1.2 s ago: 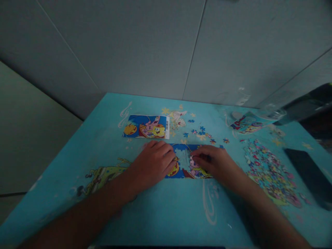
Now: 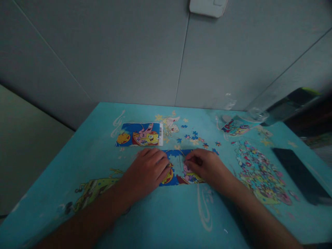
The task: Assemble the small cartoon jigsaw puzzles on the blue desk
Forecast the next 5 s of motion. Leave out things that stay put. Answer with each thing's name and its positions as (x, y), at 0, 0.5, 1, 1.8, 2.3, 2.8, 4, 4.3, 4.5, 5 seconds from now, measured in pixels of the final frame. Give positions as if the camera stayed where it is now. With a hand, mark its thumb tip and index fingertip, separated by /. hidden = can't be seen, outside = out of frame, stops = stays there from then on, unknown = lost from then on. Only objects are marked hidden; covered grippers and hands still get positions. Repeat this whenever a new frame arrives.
small blue jigsaw piece: (185, 162) (214, 151) (214, 151) (214, 151) hidden hidden hidden hidden hidden hidden
small pink and blue jigsaw piece: hidden hidden hidden (217, 145) (210, 146) (195, 138) (185, 158) stops
left hand: (170, 167)/(168, 166) (169, 168)/(168, 167) (169, 167)/(169, 166) (169, 166)/(168, 165) (169, 165)/(167, 166) (167, 165)/(172, 162) (167, 167)/(173, 163) (168, 166)/(173, 163) (168, 166)/(173, 162) (165, 161)/(173, 157)
right hand: (188, 162)/(186, 163) (215, 141)/(214, 139) (211, 145)/(208, 144) (218, 154)/(219, 154) (214, 148)/(212, 147) (198, 140)/(193, 139) (192, 164)/(186, 160) (194, 160)/(187, 156) (199, 149)/(194, 145) (202, 144)/(198, 141)

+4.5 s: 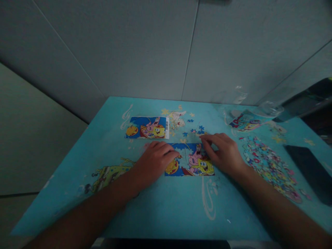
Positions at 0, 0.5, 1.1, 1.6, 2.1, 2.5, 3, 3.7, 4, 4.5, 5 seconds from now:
left hand: (174, 158)/(179, 155) (171, 153)/(178, 150) (171, 150)/(177, 143) (170, 149)/(176, 141) (169, 149)/(176, 141) (169, 149)/(176, 141) (170, 149)/(176, 143) stops
right hand: (205, 142)/(200, 139) (208, 138)/(204, 135) (208, 138)/(204, 136) (209, 137)/(206, 134) (222, 129)/(218, 126) (219, 131)/(215, 128) (222, 130)/(218, 127) (230, 129)/(226, 127) (229, 129)/(225, 127) (230, 135)/(229, 135) (226, 138)/(225, 139)

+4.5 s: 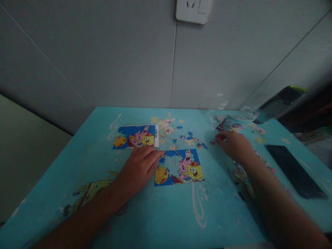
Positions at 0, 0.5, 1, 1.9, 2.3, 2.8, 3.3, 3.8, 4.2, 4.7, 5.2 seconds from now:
small multicolored jigsaw piece: (213, 143) (211, 143) (204, 146) stops
left hand: (159, 159)/(165, 152) (159, 159)/(165, 153) (159, 159)/(165, 153) (158, 159)/(165, 151) (173, 160)/(177, 156) (177, 160)/(179, 158) (177, 160)/(179, 158) (177, 160)/(182, 158) (176, 161)/(182, 159) (173, 156)/(176, 153) (174, 156)/(177, 154)
right hand: (218, 139)/(217, 139) (214, 142)/(214, 143) (207, 146)/(206, 147) stops

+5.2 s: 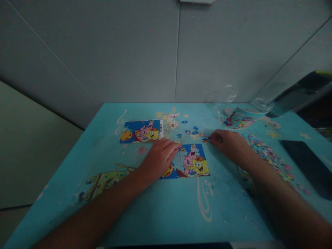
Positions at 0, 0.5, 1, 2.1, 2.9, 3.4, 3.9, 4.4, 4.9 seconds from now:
cartoon reference picture card: (142, 131) (142, 131) (142, 131) (142, 131) (142, 131) (142, 131) (142, 131) (141, 131) (136, 126)
small multicolored jigsaw piece: (209, 138) (209, 138) (189, 153) hidden hidden hidden hidden hidden hidden
left hand: (178, 150)/(182, 148) (177, 149)/(182, 146) (181, 155)/(186, 150) (186, 173)/(191, 167) (188, 179)/(192, 173) (187, 176)/(191, 172) (162, 149)/(171, 144) (153, 141)/(154, 134) (138, 131)/(139, 132)
right hand: (213, 140)/(212, 140) (212, 140)/(212, 140) (192, 156)/(192, 155) (215, 130)/(213, 133) (202, 136)/(198, 133) (200, 135)/(196, 128) (200, 135)/(197, 130) (206, 134)/(203, 129) (209, 133)/(206, 130)

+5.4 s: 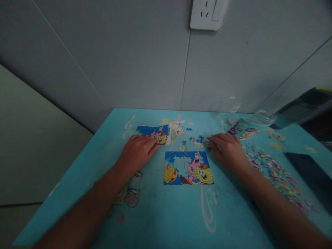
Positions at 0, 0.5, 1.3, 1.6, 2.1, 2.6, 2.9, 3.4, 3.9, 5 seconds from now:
small dark blue jigsaw piece: hidden hidden (214, 147) (214, 148) (214, 148) (206, 154) (202, 155) (203, 156) (203, 155) (216, 157)
left hand: (158, 146)/(158, 142) (156, 145)/(157, 142) (171, 171)/(178, 166) stops
right hand: (212, 143)/(207, 139) (216, 142)/(209, 137) (218, 145)/(215, 142) (216, 150)/(211, 146) (216, 151)/(215, 148) (209, 157)/(204, 156) (204, 159)/(200, 159) (205, 159)/(202, 159) (204, 159)/(202, 159) (219, 156)/(217, 157)

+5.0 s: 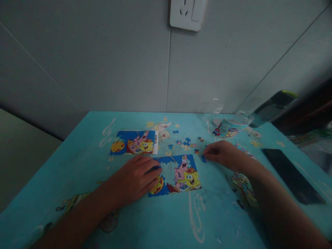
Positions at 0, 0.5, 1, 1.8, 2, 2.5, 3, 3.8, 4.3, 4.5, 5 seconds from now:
small blue jigsaw piece: (170, 147) (170, 147) (170, 147) (170, 147) (170, 147) (170, 147) (170, 147) (170, 146) (185, 148) (190, 156) (191, 160)
right hand: (205, 157)/(204, 158) (212, 145)/(211, 146) (216, 139)/(214, 140) (214, 142)/(212, 143) (214, 142)/(212, 143) (213, 142)/(211, 143) (212, 142)/(210, 144) (172, 148)/(165, 150) (187, 149)/(185, 151) (191, 157)/(191, 159) (192, 161)/(192, 163)

